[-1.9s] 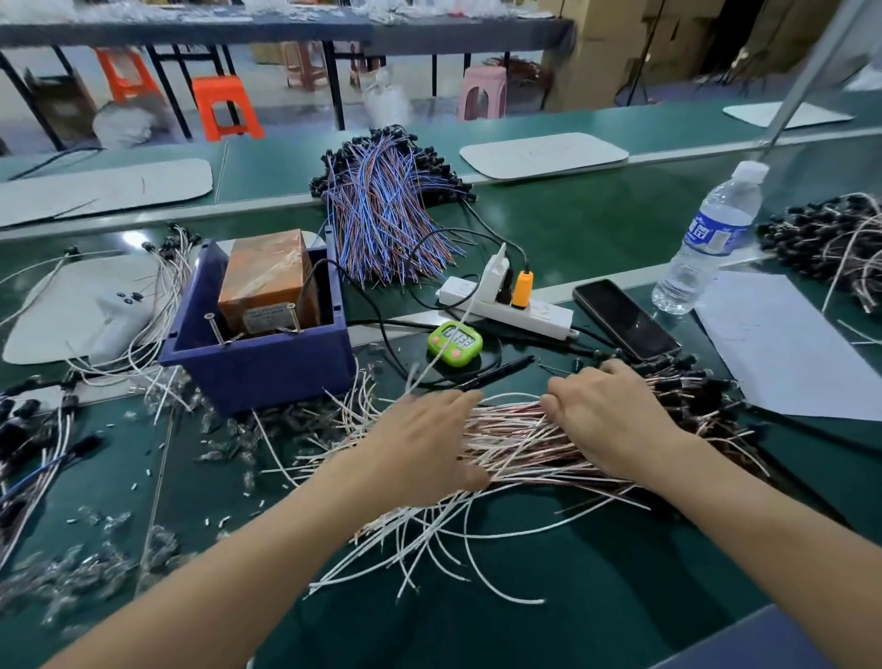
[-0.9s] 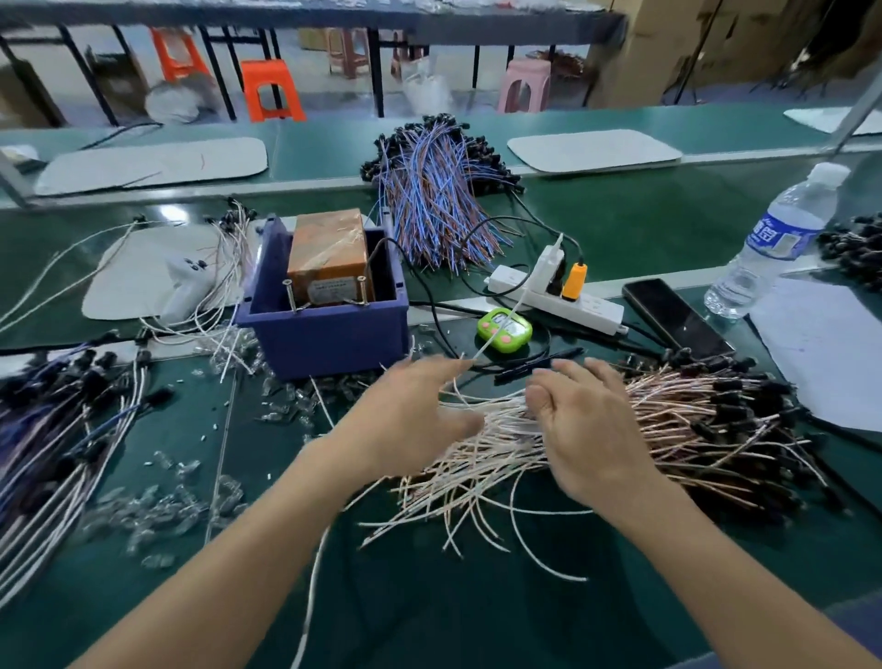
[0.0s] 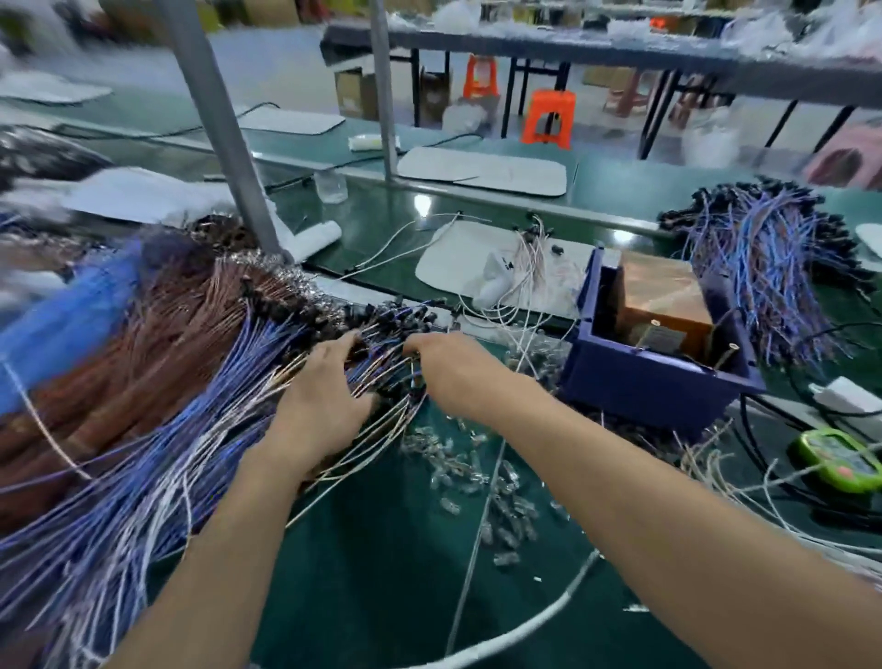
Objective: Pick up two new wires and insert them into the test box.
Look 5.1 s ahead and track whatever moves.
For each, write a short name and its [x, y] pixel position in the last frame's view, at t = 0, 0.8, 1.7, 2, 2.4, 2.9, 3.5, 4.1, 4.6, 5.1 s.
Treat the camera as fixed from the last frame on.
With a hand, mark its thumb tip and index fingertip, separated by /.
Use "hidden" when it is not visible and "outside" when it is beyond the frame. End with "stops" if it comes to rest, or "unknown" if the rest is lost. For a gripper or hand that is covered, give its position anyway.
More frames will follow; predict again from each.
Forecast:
white and brown wire pair with black bulb socket: [402, 379] [409, 366] [536, 393] [603, 453] [686, 442] [673, 444] [677, 462] [715, 479] [740, 476] [714, 479]
left hand: [376, 397]/[357, 338] [372, 389]/[376, 377] [421, 415]/[421, 403] [462, 393]/[470, 377] [591, 409]/[590, 391] [462, 405]/[469, 386] [453, 357]/[460, 357] [417, 329]/[423, 367] [686, 435]/[701, 428] [656, 452]/[661, 461]
right hand: [447, 372]/[415, 359] [457, 349]/[433, 353] [583, 388]/[585, 407] [654, 486]/[643, 492] [710, 470]/[719, 504] [739, 471]/[724, 498] [756, 469]/[738, 493] [794, 484]/[777, 494] [748, 497]/[746, 520] [755, 471]/[745, 493]

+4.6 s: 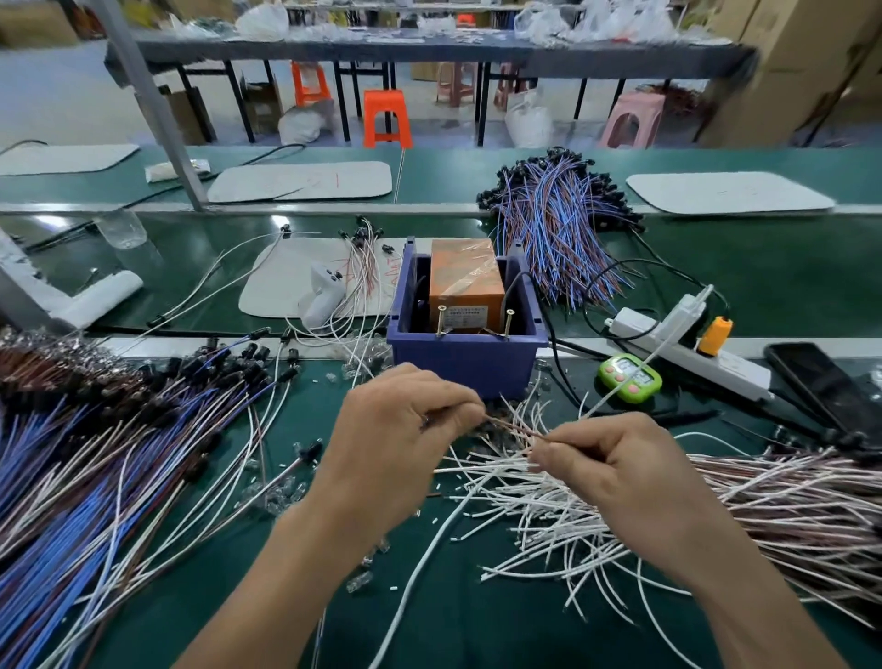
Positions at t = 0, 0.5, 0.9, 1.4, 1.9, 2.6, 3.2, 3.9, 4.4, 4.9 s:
white and brown wire pair with black bulb socket: [521, 432] [510, 438] [502, 434] [497, 426] [493, 443] [589, 421] [559, 446] [541, 445] [559, 443] [564, 444]
left hand: [473, 409]/[481, 400] [459, 431]/[474, 435] [345, 406]/[352, 366] [367, 404]/[360, 346] [387, 396]/[401, 368] [365, 345]/[365, 322] [378, 340]/[383, 325] [385, 331]/[395, 332] [399, 323]/[406, 323] [400, 322]/[406, 320]
right hand: [533, 447]/[536, 468] [537, 421]/[531, 444] [547, 424]/[534, 446] [538, 431]/[520, 423] [537, 430]/[519, 435] [551, 365]/[551, 376] [540, 335]/[548, 337] [546, 340]/[547, 350] [554, 332]/[554, 347] [551, 323]/[551, 339]

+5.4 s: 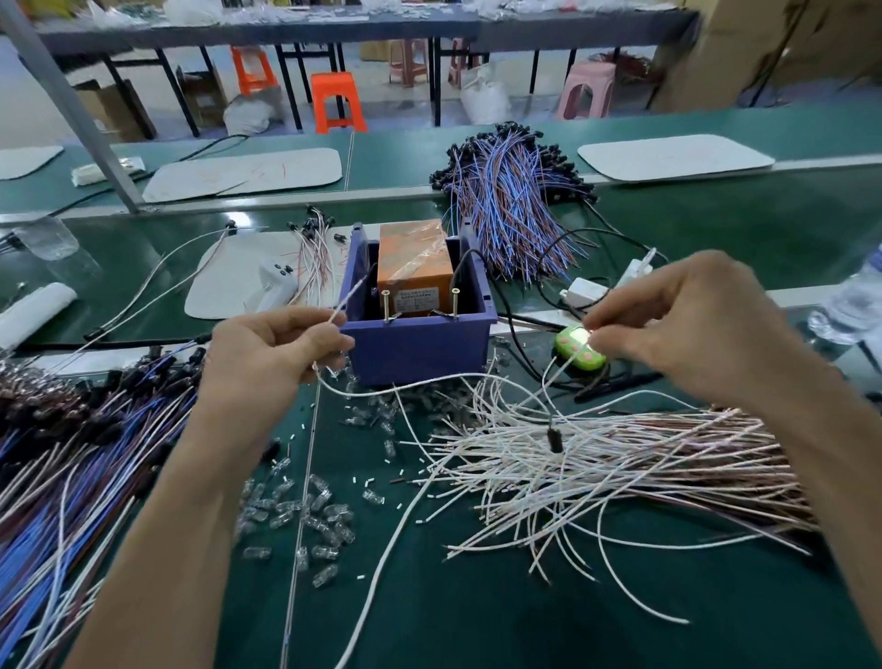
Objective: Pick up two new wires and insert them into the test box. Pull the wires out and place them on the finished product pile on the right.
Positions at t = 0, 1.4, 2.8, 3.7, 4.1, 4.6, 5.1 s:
left hand: [335, 331]/[339, 317] [659, 476]/[637, 379] [586, 450]/[576, 432] [628, 450]/[616, 389] [640, 469]/[625, 388] [648, 466]/[630, 402] [564, 415]/[569, 414]
right hand: [582, 351]/[583, 334] [705, 532]/[651, 385] [653, 496]/[612, 384] [805, 440]/[769, 407] [787, 415]/[754, 394] [735, 393]/[704, 417] [557, 380]/[537, 377]

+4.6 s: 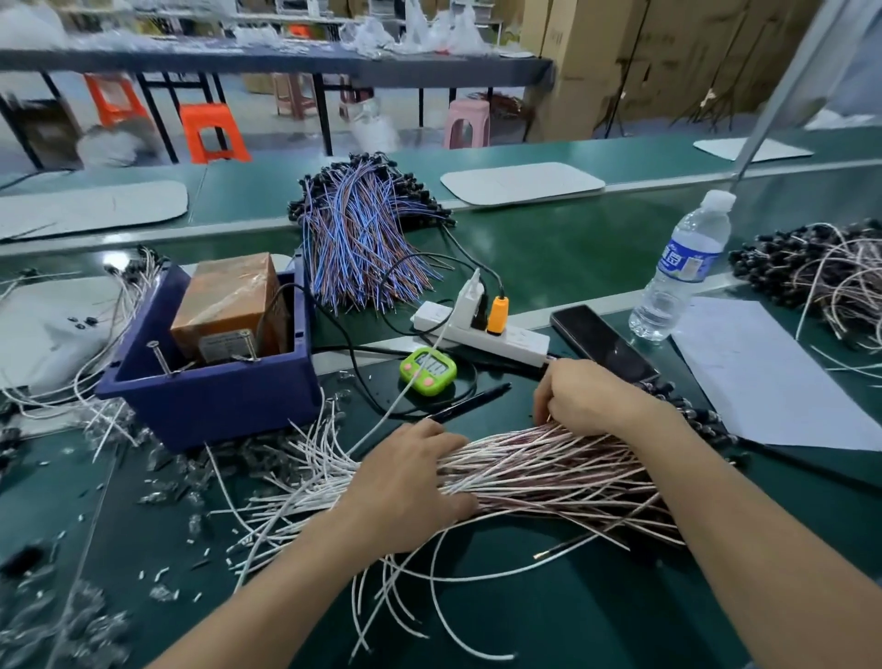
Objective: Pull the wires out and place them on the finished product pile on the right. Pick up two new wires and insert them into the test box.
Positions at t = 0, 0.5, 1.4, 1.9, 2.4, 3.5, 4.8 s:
white and brown wire pair with black bulb socket: hidden hidden outside outside outside [191, 473] [269, 444]
left hand: [482, 489]/[469, 424] [384, 452]/[394, 449] outside outside outside [180, 482]/[162, 475] [19, 489]/[27, 556]
right hand: [561, 400]/[537, 427] [380, 415]/[361, 414] outside outside outside [216, 465]/[220, 466] [308, 441]/[309, 431]

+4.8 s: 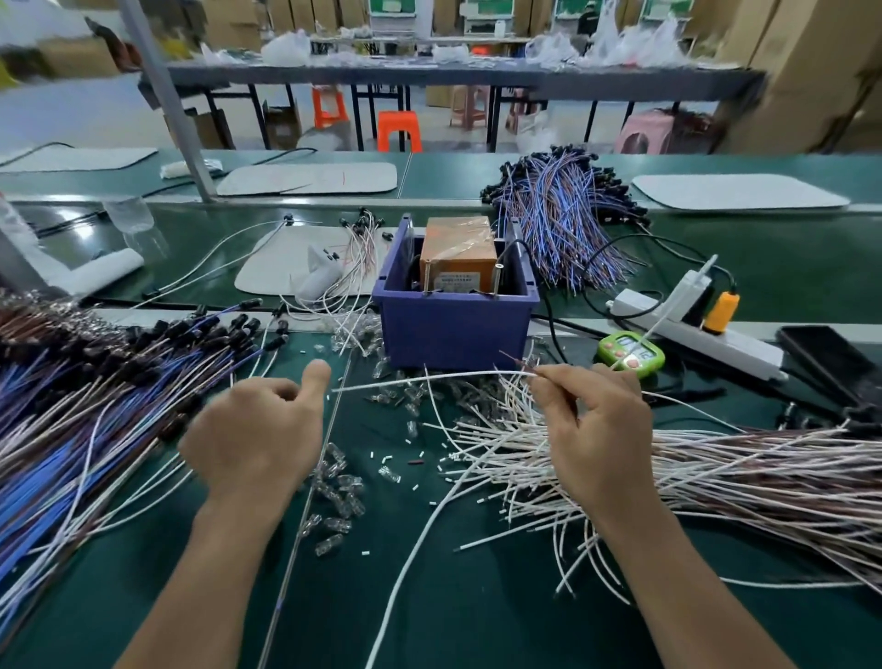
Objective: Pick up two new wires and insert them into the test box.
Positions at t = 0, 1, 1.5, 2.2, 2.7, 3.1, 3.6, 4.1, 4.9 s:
white and brown wire pair with black bulb socket: [496, 372] [476, 503] [590, 432] [566, 349] [592, 341] [579, 367] [581, 370] [589, 372] [589, 375]
left hand: [320, 352]/[308, 408] [386, 380]/[403, 367] [384, 392]/[400, 384] [392, 305]/[397, 309] [372, 298]/[380, 299] [374, 294]/[378, 293] [377, 298]/[382, 296] [376, 291]/[383, 289] [375, 293]/[379, 300]
right hand: [535, 378]/[533, 371] [454, 444]/[437, 438] [662, 320]/[636, 328] [533, 277]/[513, 268] [545, 247]/[542, 249] [549, 284]/[550, 293] [547, 287]/[555, 293] [550, 288]/[559, 299] [558, 287]/[566, 293]

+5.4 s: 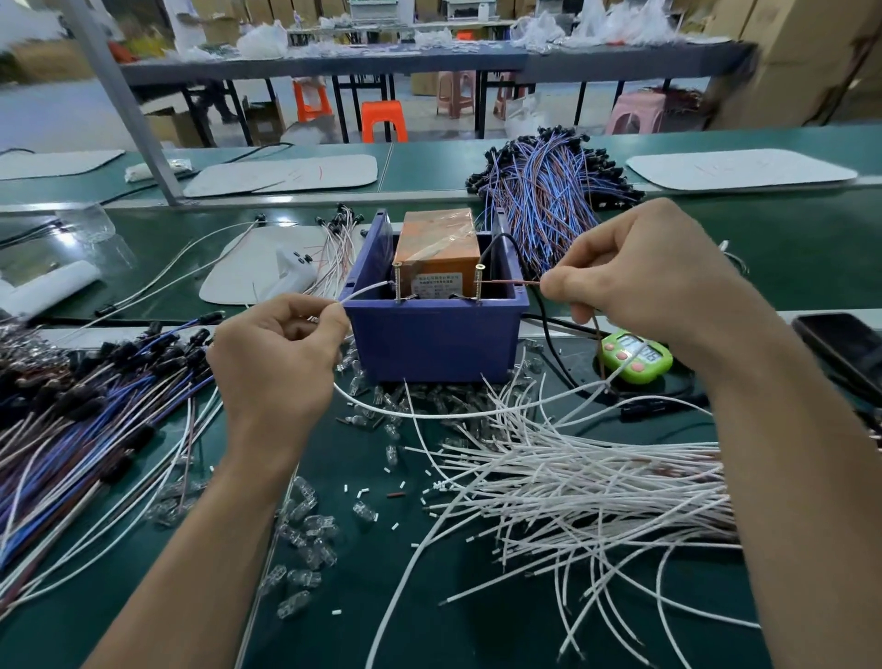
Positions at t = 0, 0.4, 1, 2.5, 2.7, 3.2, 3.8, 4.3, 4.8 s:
white and brown wire pair with black bulb socket: [590, 386] [591, 343] [522, 445] [555, 415] [553, 412] [556, 416] [551, 440] stops
right hand: [540, 282]/[553, 297] [527, 248]/[539, 245] [507, 307]/[513, 314] [544, 296]/[545, 301] [542, 284]/[544, 295] [540, 291]/[547, 307] [537, 312]/[541, 324] [533, 320]/[538, 333] [530, 333]/[533, 342]

